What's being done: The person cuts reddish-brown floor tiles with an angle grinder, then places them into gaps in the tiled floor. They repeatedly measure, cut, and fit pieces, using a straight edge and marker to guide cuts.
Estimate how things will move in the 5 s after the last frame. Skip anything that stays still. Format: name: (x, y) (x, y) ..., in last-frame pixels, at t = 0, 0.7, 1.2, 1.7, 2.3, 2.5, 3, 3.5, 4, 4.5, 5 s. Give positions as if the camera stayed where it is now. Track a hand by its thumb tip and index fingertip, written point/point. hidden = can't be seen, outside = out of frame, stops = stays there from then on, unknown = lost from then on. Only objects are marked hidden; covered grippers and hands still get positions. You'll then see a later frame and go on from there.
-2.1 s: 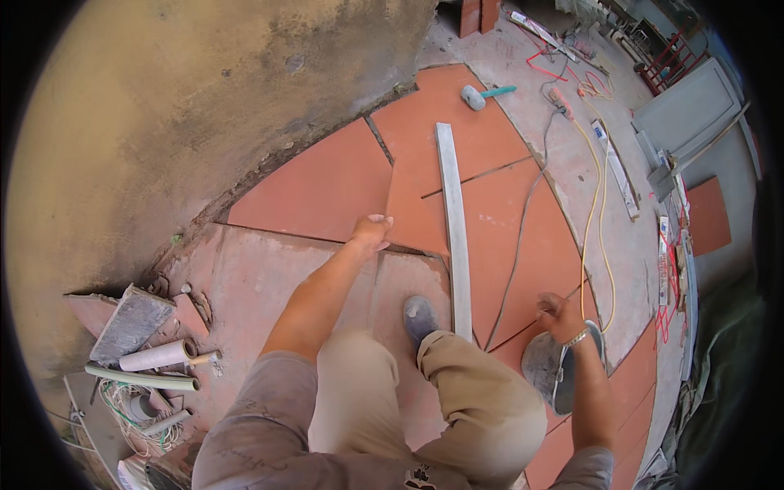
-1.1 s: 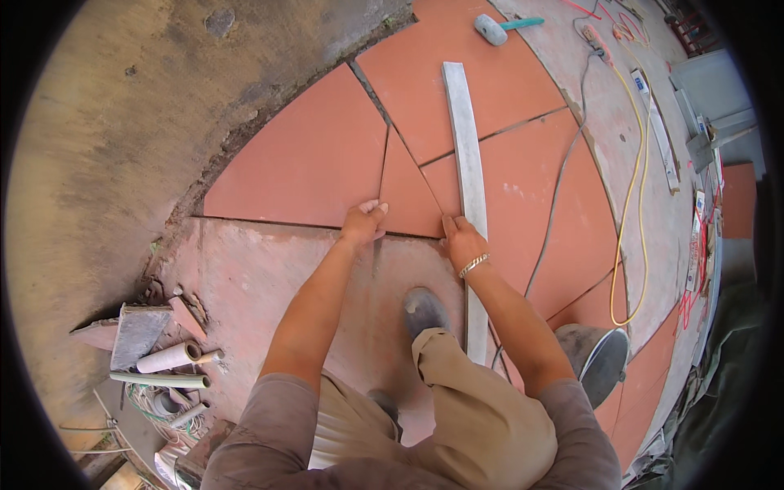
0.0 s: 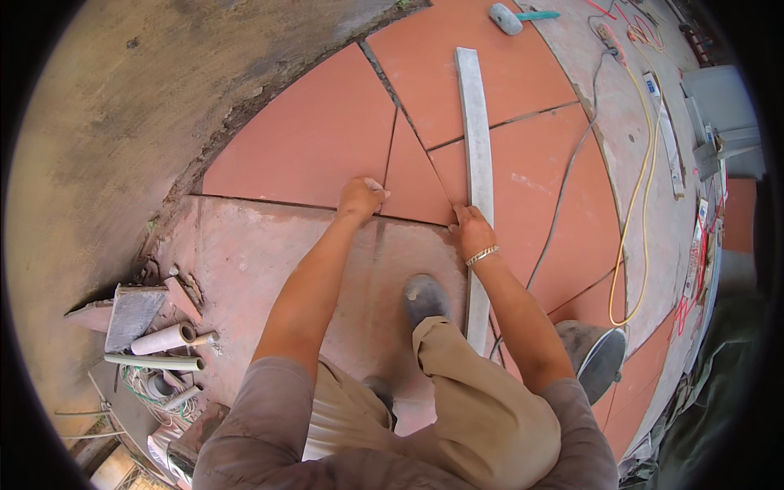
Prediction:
small triangular reddish-brown tile: (413, 181) (414, 182) (411, 183) (412, 182) (414, 184) (414, 184) (414, 184) (412, 183) (345, 247) (323, 276) (323, 276)
long aluminium straight edge: (481, 181) (481, 181) (481, 181) (481, 181) (481, 181) (481, 181) (481, 181) (481, 181) (481, 181) (488, 180) (504, 180)
left hand: (387, 194)/(380, 196) (388, 193)/(381, 196) (387, 193)/(380, 197) (385, 194)/(378, 198) (374, 190)/(368, 191) (331, 205)/(325, 201) (290, 333)/(270, 310) (296, 343)/(269, 311) (297, 343)/(269, 310) (303, 329)/(280, 305) (314, 341)/(293, 327)
right hand: (452, 228)/(456, 211) (453, 229)/(458, 218) (454, 225)/(457, 219) (451, 226)/(456, 219) (460, 236)/(467, 221) (477, 255)/(490, 240) (466, 252)/(482, 227) (448, 214)/(453, 211) (399, 265)/(401, 259) (472, 237)/(500, 214) (502, 232)/(517, 220)

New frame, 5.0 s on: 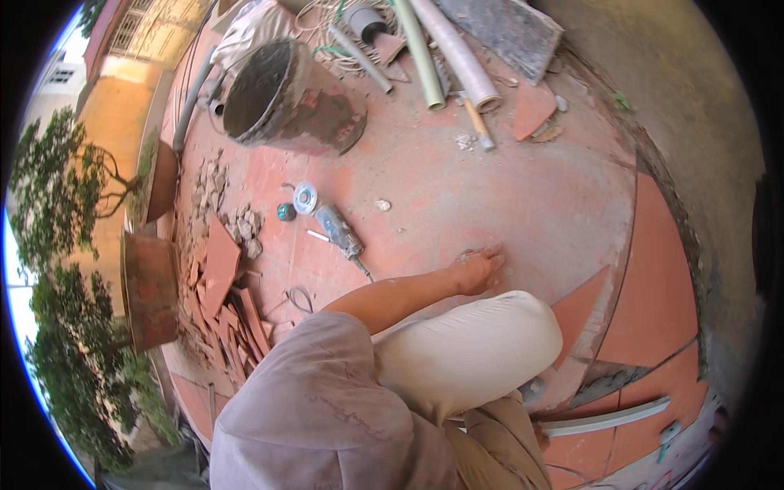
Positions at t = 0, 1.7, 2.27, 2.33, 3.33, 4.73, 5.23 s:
long aluminium straight edge: (576, 426) (585, 328) (563, 316) stops
white marker with black end: (318, 235) (517, 321) (498, 357) (500, 350) (499, 347) (497, 339) (497, 341)
left hand: (492, 282)/(502, 253) (553, 333)/(562, 332) (580, 251)/(596, 264) (586, 247)/(602, 260) (591, 235)/(602, 249) stops
right hand: (538, 421)/(541, 430) (535, 347)/(568, 337) (512, 366)/(540, 369) (515, 364)/(543, 367) (521, 366)/(544, 368) stops

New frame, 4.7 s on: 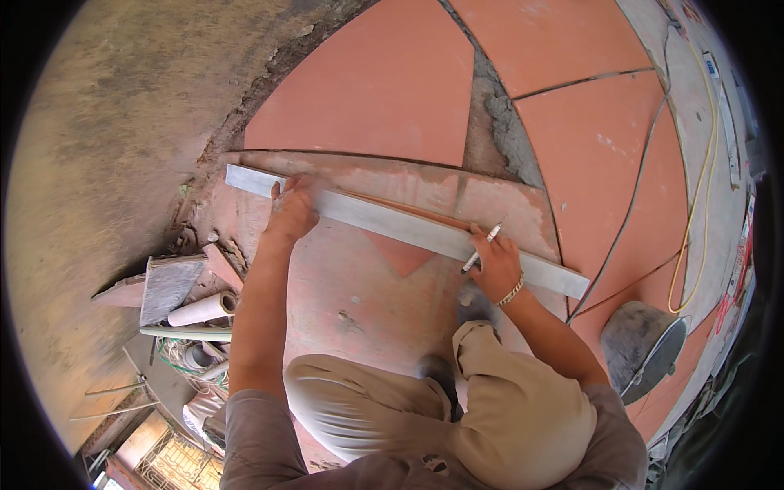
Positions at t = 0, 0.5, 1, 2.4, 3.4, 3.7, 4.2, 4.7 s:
long aluminium straight edge: (402, 225) (399, 225) (399, 226) (408, 229) (360, 216) (354, 214) (362, 216) (378, 223)
white marker with black end: (481, 247) (482, 249) (482, 250) (481, 247) (378, 190) (366, 192) (404, 207) (482, 236)
left hand: (309, 214)/(324, 184) (307, 213)/(325, 187) (310, 217)/(326, 185) (383, 268)/(396, 225) (385, 270)/(400, 229) (388, 272)/(400, 228) (388, 268)/(401, 230) (391, 278)/(402, 232)
right hand: (475, 267)/(474, 244) (475, 266)/(474, 242) (475, 267)/(474, 243) (474, 267)/(473, 243) (369, 193)/(366, 186) (358, 197)/(362, 193) (397, 212)/(401, 206) (475, 238)/(475, 231)

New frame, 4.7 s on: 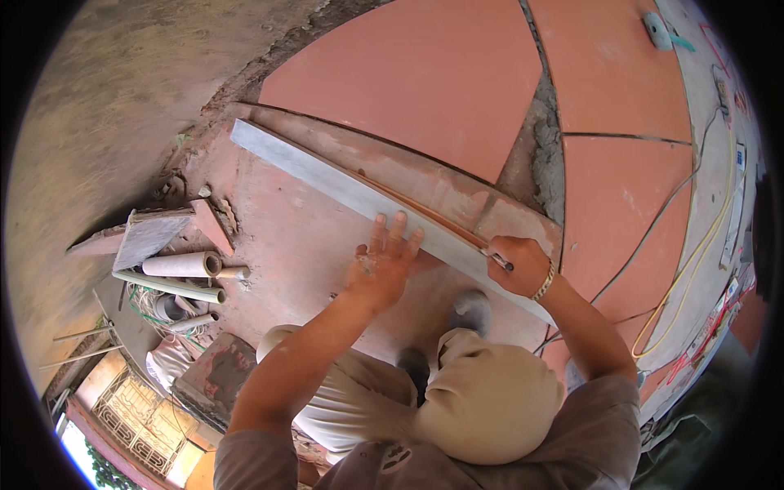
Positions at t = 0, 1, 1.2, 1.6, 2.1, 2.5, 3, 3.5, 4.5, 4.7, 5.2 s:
small triangular reddish-brown tile: (425, 256) (425, 256) (425, 256) (425, 256) (425, 256) (425, 256) (425, 256) (425, 256) (366, 257) (249, 349) outside
long aluminium straight edge: (394, 218) (396, 217) (396, 217) (390, 218) (393, 219) (399, 217) (405, 224) (445, 165) (605, 184) (598, 163) hidden
white marker with black end: (497, 258) (512, 263) (450, 226) (383, 187) (387, 190) (481, 246) (496, 240) (551, 171) (486, 214) (474, 221) (417, 290)
left hand: (394, 274)/(415, 231) (395, 271)/(415, 232) (396, 269)/(414, 230) (397, 267)/(414, 230) (396, 269)/(413, 231) (395, 272)/(414, 230) (399, 277)/(416, 228) (379, 245)/(369, 233) (372, 254)/(369, 249) (266, 329)/(267, 327) outside
right hand: (490, 260)/(491, 252) (503, 265)/(503, 256) (447, 229)/(444, 221) (380, 190)/(381, 186) (388, 192)/(387, 187) (481, 254)/(480, 244) (476, 281)/(484, 254) (536, 219)/(539, 197) (586, 225)/(590, 199) (496, 261)/(481, 236) (400, 255)/(387, 247)

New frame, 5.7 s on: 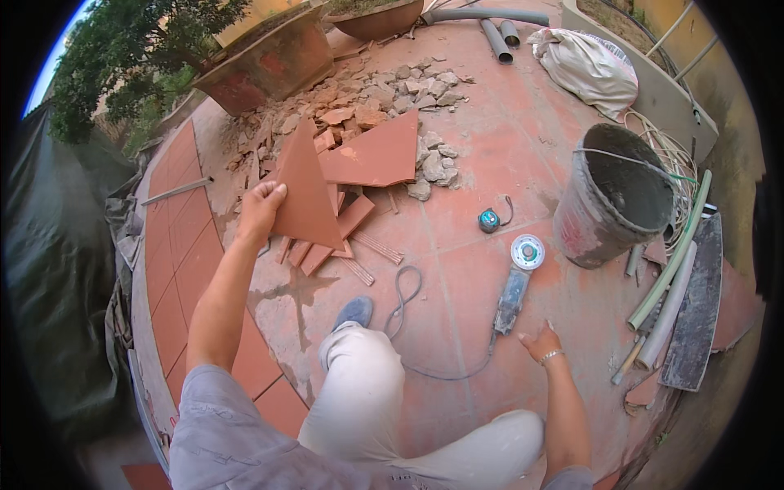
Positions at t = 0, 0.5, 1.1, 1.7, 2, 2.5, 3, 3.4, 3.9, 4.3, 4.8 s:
small triangular reddish-brown tile: (304, 196) (426, 238) (427, 234) (427, 234) (427, 234) (427, 234) (433, 241) (431, 236) (431, 222) (425, 166) (422, 160)
blue angle grinder: (514, 288) (520, 289) (523, 284) (519, 280) (516, 276) (515, 273) (491, 221) (452, 230) (454, 226) (459, 201) (457, 185)
large angular reddish-brown tile offcut: (376, 156) (376, 156) (369, 151) (295, 134) (298, 147) stops
left hand: (285, 186)/(289, 187) (421, 236)/(420, 239) (377, 166)/(378, 162) (284, 149)/(284, 146) (297, 162)/(302, 162) (411, 231)/(403, 224) (424, 261)/(413, 241) (419, 259)/(406, 250) (417, 225)/(418, 227) (409, 168)/(411, 173) (419, 256)/(439, 221)
right hand: (524, 336)/(546, 321) (505, 340)/(535, 329) (511, 320)/(547, 319) (510, 310)/(545, 306) (503, 308)/(540, 308) (508, 303)/(538, 304) (485, 252)/(515, 250) (442, 259)/(471, 257) (446, 258)/(471, 253) (443, 233)/(463, 229) (451, 209)/(458, 208)

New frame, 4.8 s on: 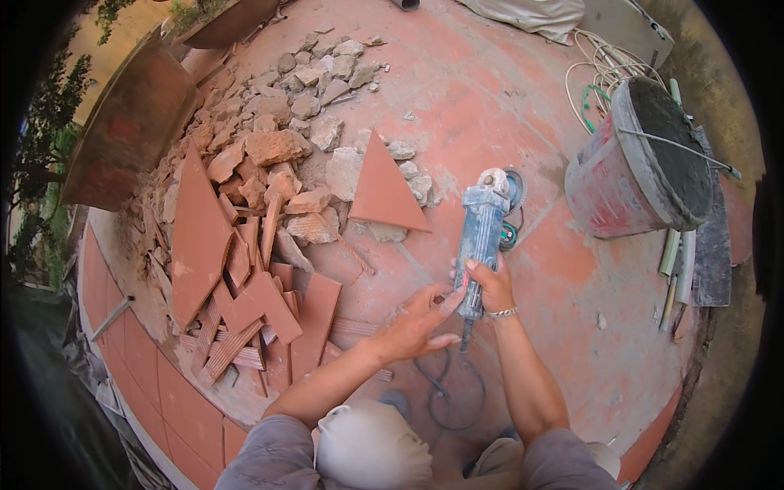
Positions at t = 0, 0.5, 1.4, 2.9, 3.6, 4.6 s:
small triangular reddish-brown tile: (385, 194) (385, 194) (401, 190) (383, 205) stops
blue angle grinder: (483, 235) (479, 238) (439, 193) (383, 161) stops
left hand: (452, 341)/(467, 292) (451, 321)/(459, 288) (382, 211)/(377, 193) (380, 215)/(372, 199) stops
right hand: (469, 259)/(470, 247) (464, 262)/(465, 254) (429, 229)/(438, 210) (377, 188)/(399, 169) stops

